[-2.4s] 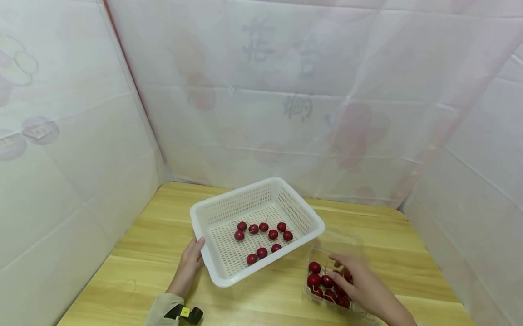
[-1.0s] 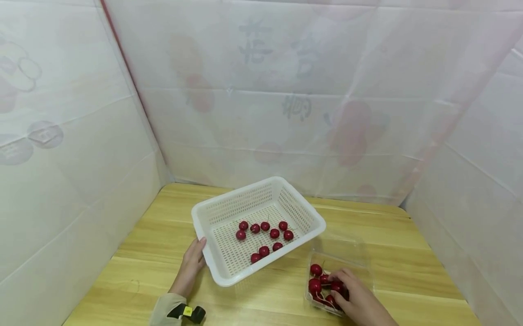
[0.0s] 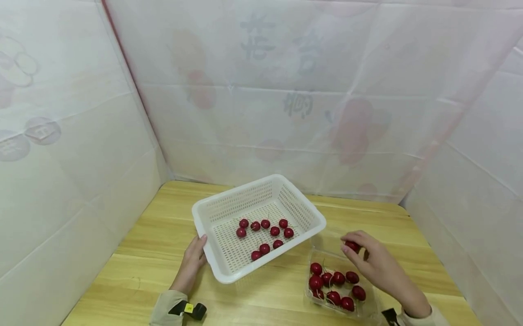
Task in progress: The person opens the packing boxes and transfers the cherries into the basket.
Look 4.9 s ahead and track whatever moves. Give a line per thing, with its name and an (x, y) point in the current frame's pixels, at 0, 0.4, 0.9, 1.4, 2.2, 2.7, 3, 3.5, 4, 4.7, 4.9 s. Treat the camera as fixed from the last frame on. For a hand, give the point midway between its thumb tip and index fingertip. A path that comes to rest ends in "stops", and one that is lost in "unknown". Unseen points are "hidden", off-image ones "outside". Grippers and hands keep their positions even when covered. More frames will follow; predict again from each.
red cherry: (352, 245) (318, 222) (286, 227) (275, 226) stops
red cherry: hidden hidden hidden hidden hidden hidden hidden (325, 285) (335, 285) (347, 253) (338, 238)
right hand: (345, 248) (316, 224) (286, 231) (289, 230) (347, 284) (325, 289) (321, 289) (318, 291) (330, 287) (340, 260) (333, 244)

